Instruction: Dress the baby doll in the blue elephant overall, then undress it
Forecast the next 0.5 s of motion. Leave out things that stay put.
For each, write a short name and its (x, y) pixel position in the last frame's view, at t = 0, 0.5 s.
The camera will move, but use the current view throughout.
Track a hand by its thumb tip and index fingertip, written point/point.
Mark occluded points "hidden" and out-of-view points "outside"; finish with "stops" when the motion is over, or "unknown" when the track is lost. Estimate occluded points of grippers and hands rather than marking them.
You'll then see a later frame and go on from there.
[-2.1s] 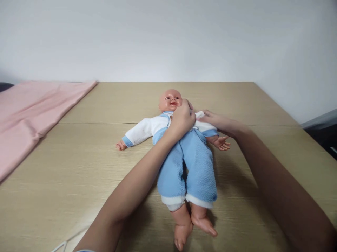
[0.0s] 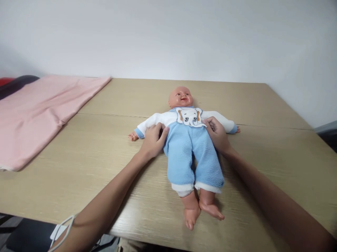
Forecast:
left hand: (167, 126)/(164, 133) (162, 122)/(162, 124)
right hand: (203, 119)/(205, 126) (215, 126)/(218, 116)

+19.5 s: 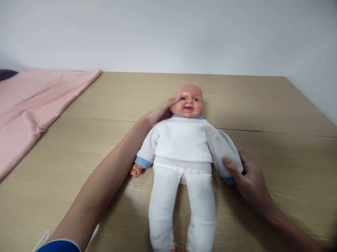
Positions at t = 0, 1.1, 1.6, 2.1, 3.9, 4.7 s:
baby doll in white top: (184, 154) (185, 153) (185, 153) (183, 152) (184, 146) (184, 146)
left hand: (182, 94)/(190, 103) (184, 94)/(193, 102) (182, 94)/(192, 104) (179, 96)/(183, 101) outside/(179, 231) unknown
right hand: (223, 155)/(221, 147) (224, 155)/(222, 154) (224, 155)/(221, 150) (224, 155)/(221, 150) outside unknown

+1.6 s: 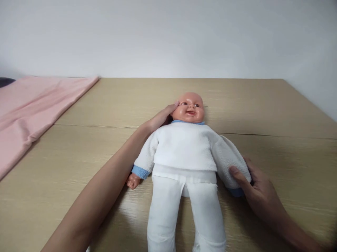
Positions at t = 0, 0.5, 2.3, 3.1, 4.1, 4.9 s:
baby doll in white top: (185, 161) (184, 160) (184, 153) stops
left hand: (180, 99)/(191, 109) (177, 101)/(182, 105) outside/(182, 249) unknown
right hand: (228, 163)/(223, 156) (228, 163)/(224, 156) outside unknown

